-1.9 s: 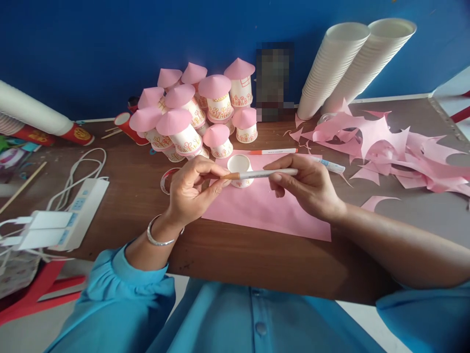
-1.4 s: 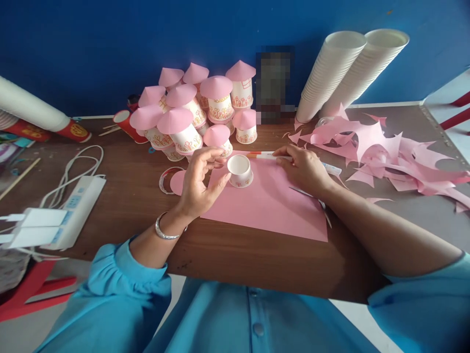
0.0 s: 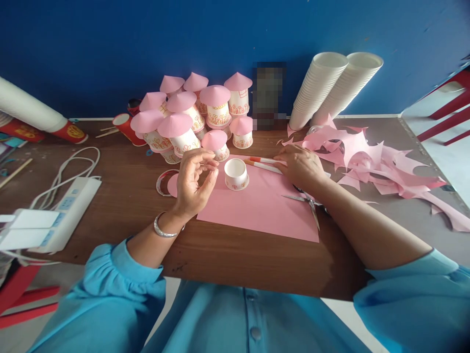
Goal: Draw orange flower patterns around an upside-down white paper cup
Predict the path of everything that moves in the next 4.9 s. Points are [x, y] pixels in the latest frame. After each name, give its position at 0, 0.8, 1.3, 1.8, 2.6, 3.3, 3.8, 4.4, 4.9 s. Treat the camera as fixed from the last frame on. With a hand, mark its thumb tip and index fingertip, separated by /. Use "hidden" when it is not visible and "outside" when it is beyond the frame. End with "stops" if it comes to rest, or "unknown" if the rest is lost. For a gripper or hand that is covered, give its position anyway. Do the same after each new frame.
white paper cup with flower drawings: [236, 174] [236, 174] [236, 174] [236, 174] [226, 176] [223, 179] [225, 179] [225, 180] [220, 175]
white marker with orange-red end: [271, 162] [260, 184] [284, 183] [270, 195] [273, 155] [235, 200] [247, 212] [251, 211] [256, 208]
orange-red marker cap: [255, 159] [234, 191] [231, 189] [255, 184] [259, 179] stops
left hand: [218, 172]/[214, 158] [239, 196]/[242, 189] [236, 192]/[230, 192] [239, 192]/[230, 186] [222, 169]/[228, 164] [219, 166]/[233, 166] [223, 168]/[234, 166] [223, 169]/[236, 168] [214, 164]/[231, 162]
right hand: [275, 162]/[273, 162] [264, 186]/[254, 184] [264, 179]/[258, 169] [262, 185]/[253, 183] [272, 165]/[270, 148] [260, 235]/[240, 205] [253, 221]/[249, 216] [253, 219]/[249, 216] [252, 220]/[246, 212]

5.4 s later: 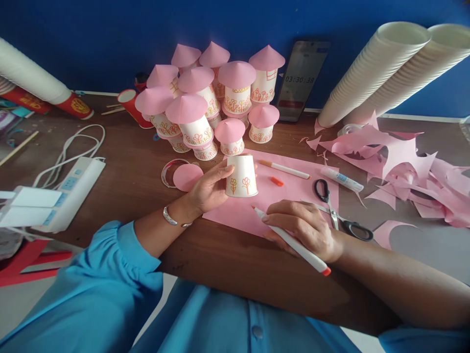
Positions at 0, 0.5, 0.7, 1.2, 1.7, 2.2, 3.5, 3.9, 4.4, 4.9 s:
white paper cup with flower drawings: [241, 176] [242, 177] [242, 177] [245, 179] [246, 182] stops
left hand: [236, 163]/[251, 156] [238, 168]/[250, 163] [239, 169]/[251, 163] [243, 172]/[253, 163] [247, 177]/[255, 165] stops
right hand: [268, 229]/[263, 223] [267, 227]/[265, 222] [267, 225]/[263, 220] [267, 223]/[265, 219] [268, 224]/[264, 219] [268, 221]/[264, 217] [267, 220]/[262, 216] [267, 220]/[262, 216] [267, 219]/[264, 217] [266, 223]/[263, 221]

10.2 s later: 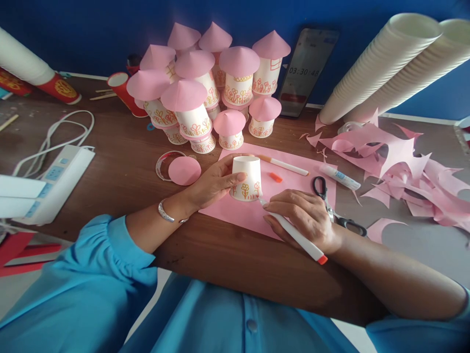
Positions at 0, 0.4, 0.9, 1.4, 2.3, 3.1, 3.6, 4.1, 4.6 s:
white marker with orange-red end: [293, 230] [292, 232] [290, 237] [291, 230] [286, 231] stops
left hand: [249, 175]/[255, 162] [247, 172]/[254, 159] [236, 159]/[250, 153] [241, 170]/[249, 157] [243, 177]/[250, 156] [242, 179]/[250, 157] [240, 180]/[248, 156] [245, 175]/[244, 156] [244, 175]/[246, 155]
right hand: [268, 213]/[264, 213] [265, 215]/[262, 217] [266, 221]/[260, 219] [266, 214]/[261, 210] [261, 215]/[260, 212] stops

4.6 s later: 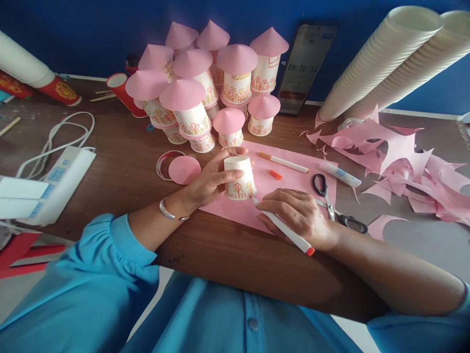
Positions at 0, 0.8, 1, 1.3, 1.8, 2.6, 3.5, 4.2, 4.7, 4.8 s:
left hand: [243, 173]/[246, 154] [245, 176]/[242, 154] [244, 173]/[245, 145] [245, 174]/[249, 148] [247, 176]/[251, 151] [248, 176]/[252, 156] [235, 169]/[247, 152] [249, 177]/[246, 158] stops

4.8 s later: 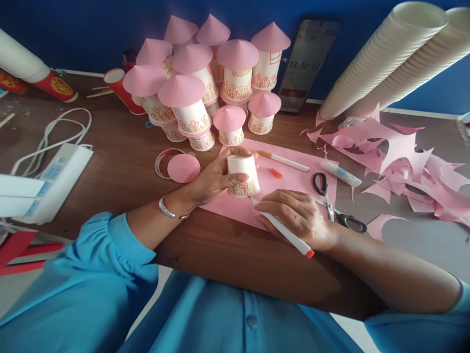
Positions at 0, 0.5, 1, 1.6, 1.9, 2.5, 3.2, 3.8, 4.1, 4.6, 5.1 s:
left hand: [250, 177]/[247, 157] [249, 178]/[246, 155] [250, 177]/[246, 154] [246, 173]/[244, 154] [238, 169]/[242, 153] [242, 174]/[246, 158] [241, 176]/[245, 159] [248, 177]/[244, 159] [248, 177]/[245, 159] [248, 176]/[245, 158] [240, 170]/[244, 154]

